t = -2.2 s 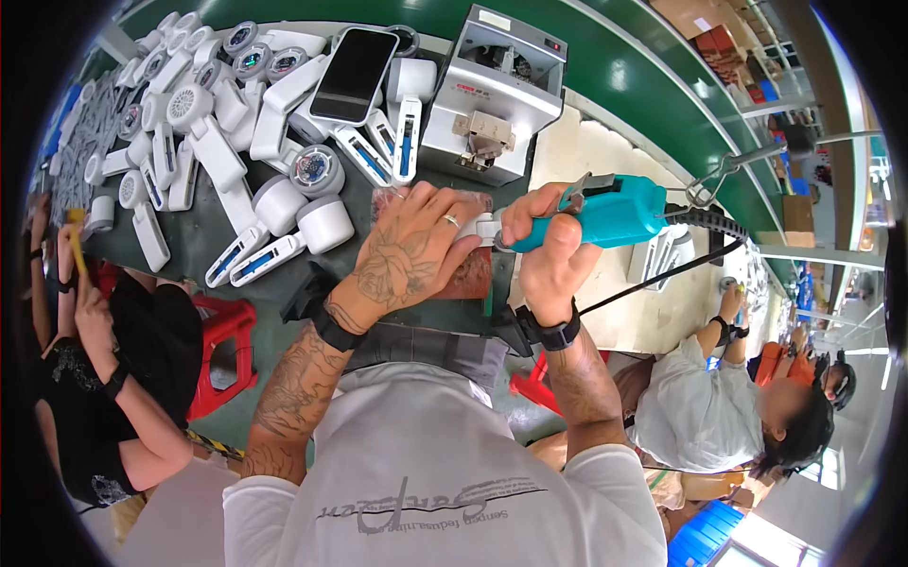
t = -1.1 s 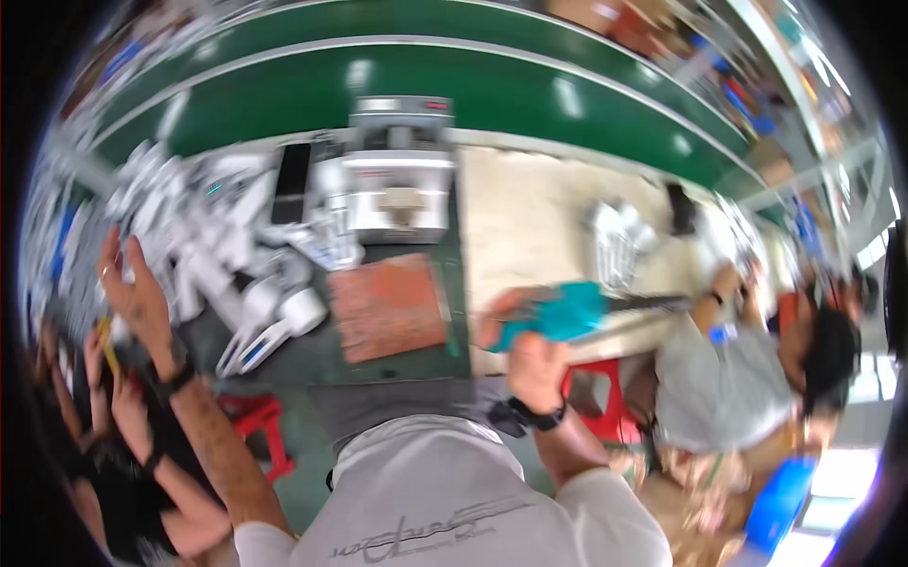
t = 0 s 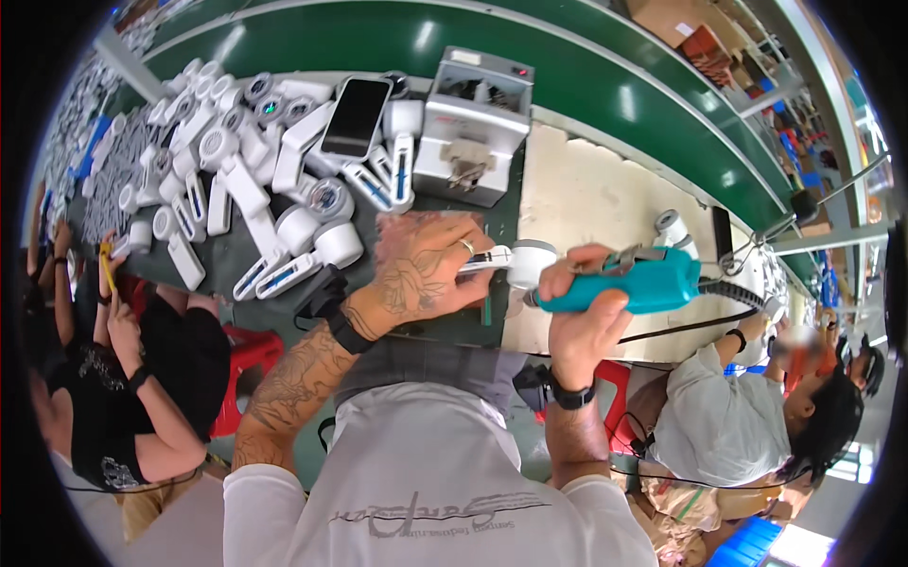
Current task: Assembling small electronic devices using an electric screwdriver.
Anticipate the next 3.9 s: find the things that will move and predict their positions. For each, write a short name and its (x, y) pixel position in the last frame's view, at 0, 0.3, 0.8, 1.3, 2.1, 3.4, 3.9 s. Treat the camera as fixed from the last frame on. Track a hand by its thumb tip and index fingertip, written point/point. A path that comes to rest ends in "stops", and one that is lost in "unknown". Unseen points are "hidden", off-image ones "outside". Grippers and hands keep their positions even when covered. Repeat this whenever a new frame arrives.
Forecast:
teal electric screwdriver: (621, 282) (572, 229) (557, 216) (560, 219) (522, 119) (544, 170) (530, 119)
white handheld fan: (508, 261) (469, 262) (466, 263) (463, 260) (453, 244) (465, 241) (456, 240)
left hand: (477, 269)/(484, 245) (475, 277)/(475, 250) (468, 276)/(469, 245) (472, 274)/(463, 255) (466, 262)/(467, 224) (472, 263)/(461, 228) (458, 259)/(469, 224)
right hand: (620, 303)/(577, 247) (563, 252)/(522, 196) (542, 236)/(506, 194) (542, 244)/(501, 198) (486, 121)/(479, 113) (519, 174)/(501, 176) (488, 118)/(479, 117)

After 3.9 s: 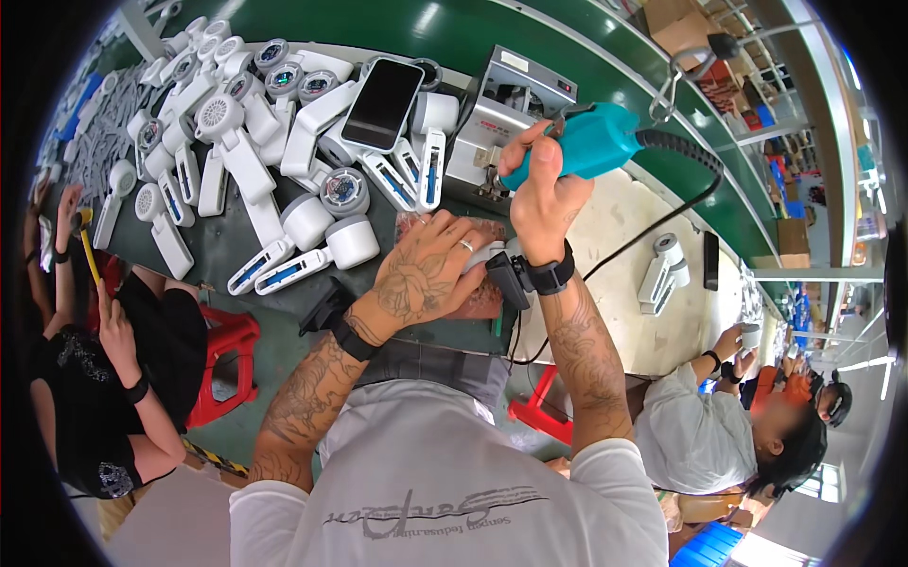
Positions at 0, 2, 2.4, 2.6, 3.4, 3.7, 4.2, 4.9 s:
teal electric screwdriver: (582, 146) (617, 308) (638, 361) (642, 366) (639, 354) (639, 353) (651, 333) (604, 247)
white handheld fan: (658, 266) (658, 266) (658, 266) (621, 219) (575, 199) (573, 198) (545, 263) (489, 272)
left hand: (474, 269)/(489, 235) (175, 108)/(168, 92) (651, 240)/(643, 230) (618, 201)/(605, 199) (577, 212)/(553, 202) (583, 218)/(554, 195) (523, 285)/(527, 265) (487, 286)/(489, 257)
right hand: (545, 141)/(524, 131) (603, 324)/(578, 288) (627, 387)/(599, 330) (629, 393)/(605, 334) (617, 373)/(597, 327) (622, 373)/(601, 323) (650, 355)/(603, 292) (606, 270)/(546, 212)

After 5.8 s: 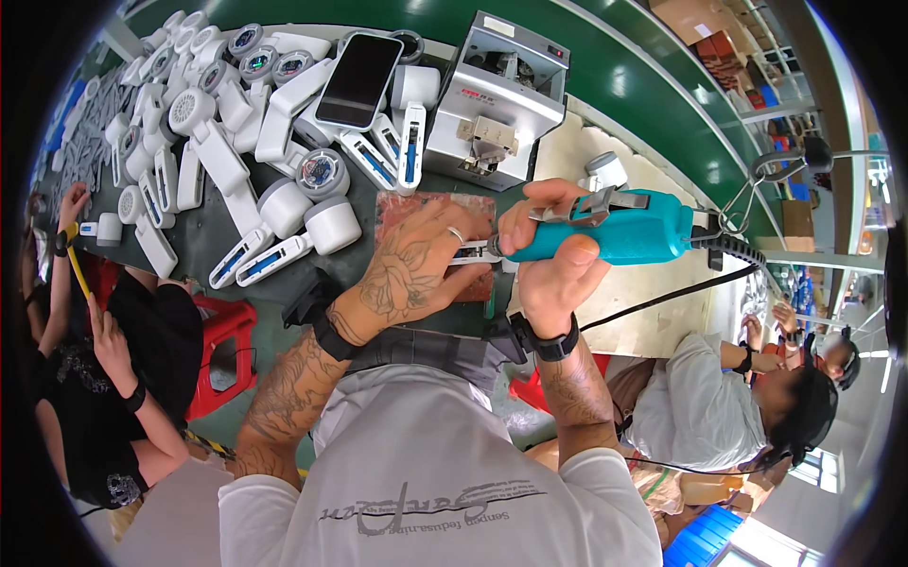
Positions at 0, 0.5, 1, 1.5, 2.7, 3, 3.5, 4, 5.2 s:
teal electric screwdriver: (607, 230) (601, 117) (575, 126) (598, 177) (570, 117) (617, 213) (599, 214) (643, 263) (646, 341)
white handheld fan: (480, 252) (482, 243) (482, 235) (489, 238) (481, 235) (490, 235) (489, 236) (520, 263) hidden
left hand: (477, 260)/(472, 237) (476, 261)/(485, 226) (475, 252)/(480, 213) (479, 255)/(482, 213) (467, 251)/(479, 213) (473, 251)/(479, 218) (473, 250)/(481, 216) (467, 290)/(485, 258) (593, 200)/(577, 175)
right hand: (592, 260)/(527, 189) (568, 101)/(533, 93) (542, 117)/(509, 115) (580, 183)/(543, 158) (538, 109)/(511, 111) (585, 217)/(560, 181) (572, 223)/(538, 205) (660, 271)/(599, 230) (632, 354)/(600, 297)

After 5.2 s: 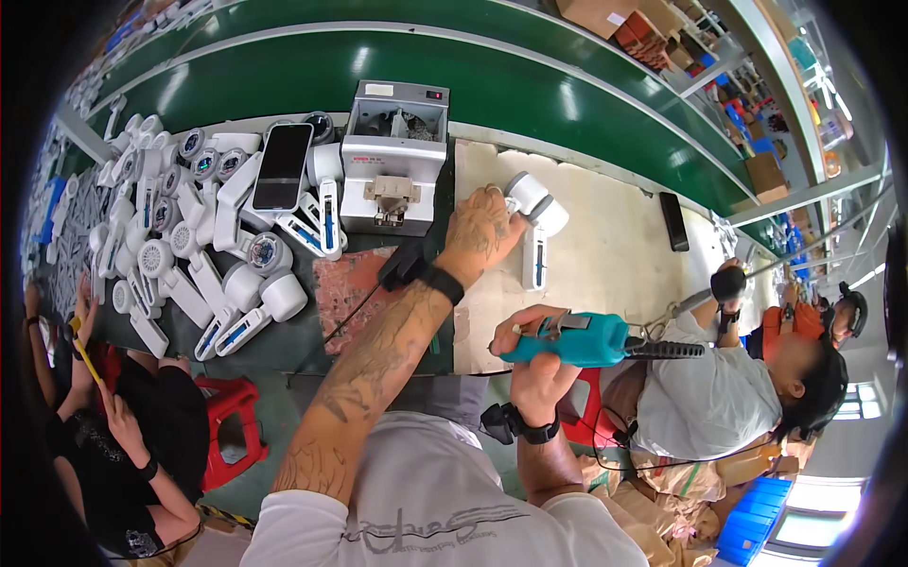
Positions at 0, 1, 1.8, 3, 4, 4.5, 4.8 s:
teal electric screwdriver: (570, 340) (440, 138) (472, 207) (429, 149) (477, 243) (476, 247) (560, 328)
white handheld fan: (516, 203) (388, 296) (399, 289) (383, 291) (391, 290) (386, 289) (372, 314)
left hand: (517, 219)/(497, 201) (400, 290)/(403, 271) (401, 291)/(400, 276) (403, 302)/(400, 270) (395, 299)/(401, 272) (391, 299)/(398, 268) (382, 335)/(377, 304)
right hand: (547, 356)/(520, 310) (400, 143)/(396, 144) (435, 220)/(439, 194) (386, 152)/(387, 150) (447, 256)/(436, 238) (431, 261)/(428, 247) (594, 355)/(527, 307)

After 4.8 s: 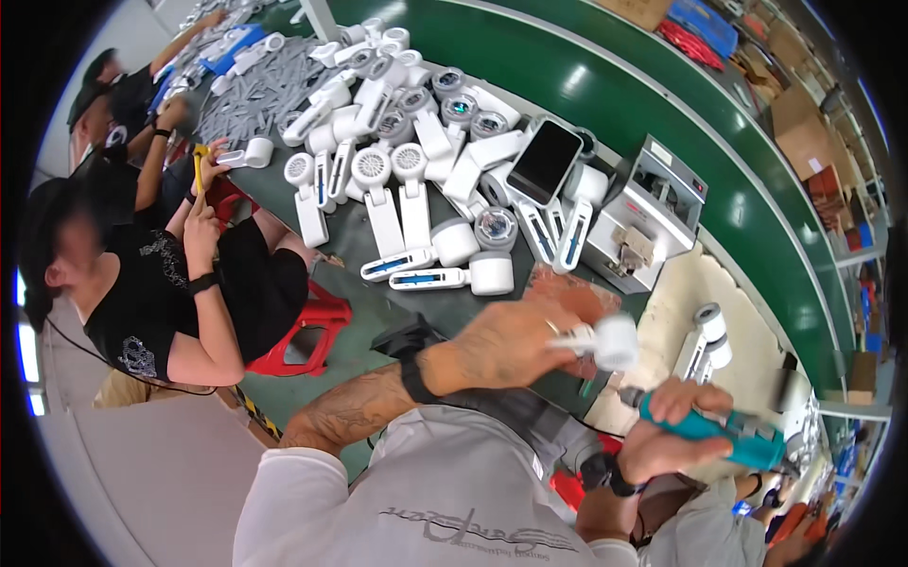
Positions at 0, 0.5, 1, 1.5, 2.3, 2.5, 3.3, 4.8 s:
teal electric screwdriver: (717, 427) (688, 437) (680, 471) (713, 417) (702, 333) (698, 335) (728, 273) (698, 303)
white handheld fan: (702, 337) (702, 337) (696, 332) (653, 342) (599, 334) (599, 338) (610, 331) (607, 334)
left hand: (567, 359)/(576, 330) (356, 105)/(337, 86) (696, 354)/(681, 320) (624, 351)/(635, 331) (593, 343)/(601, 322) (590, 342)/(596, 320) (586, 333)/(595, 313) (593, 343)/(600, 312)
right hand: (731, 456)/(699, 399) (669, 447)/(649, 399) (660, 487)/(647, 425) (701, 429)/(677, 372) (692, 345)/(661, 295) (684, 345)/(657, 292) (711, 266)/(688, 234) (673, 298)/(654, 289)

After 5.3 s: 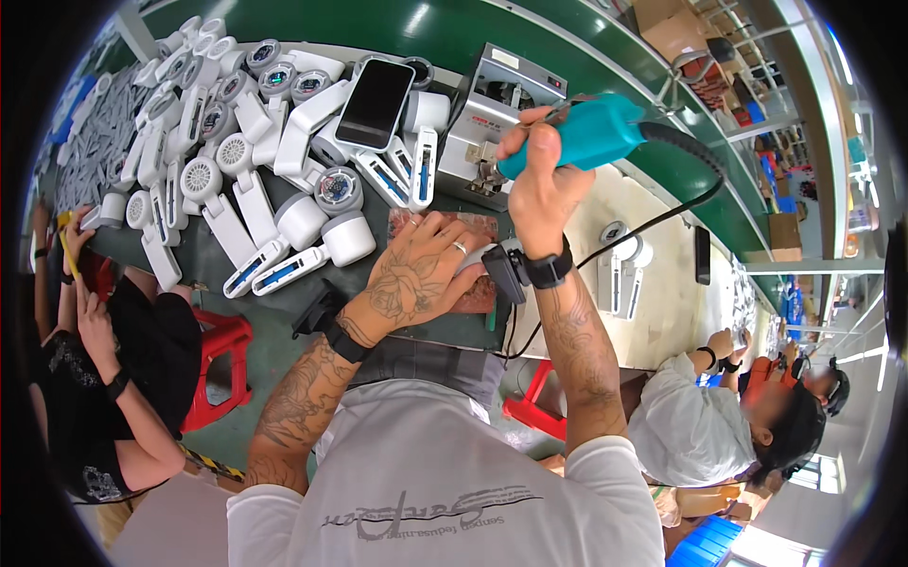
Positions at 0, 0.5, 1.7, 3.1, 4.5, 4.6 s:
teal electric screwdriver: (582, 137) (610, 212) (610, 265) (635, 362) (594, 191) (587, 191)
white handheld fan: (484, 257) (496, 262) (514, 279) hidden hidden hidden
white handheld fan: (613, 261) (613, 261) hidden (617, 255) (494, 250) (492, 250)
left hand: (477, 271)/(482, 240) (475, 271)/(485, 240) (475, 303)/(492, 280) (600, 265)/(584, 246) (482, 268)/(488, 229) (481, 266)/(484, 230)
right hand: (545, 121)/(525, 122) (593, 210)/(551, 187) (614, 275)/(569, 242) (621, 382)/(594, 328) (563, 187)/(538, 177) (557, 188)/(537, 181)

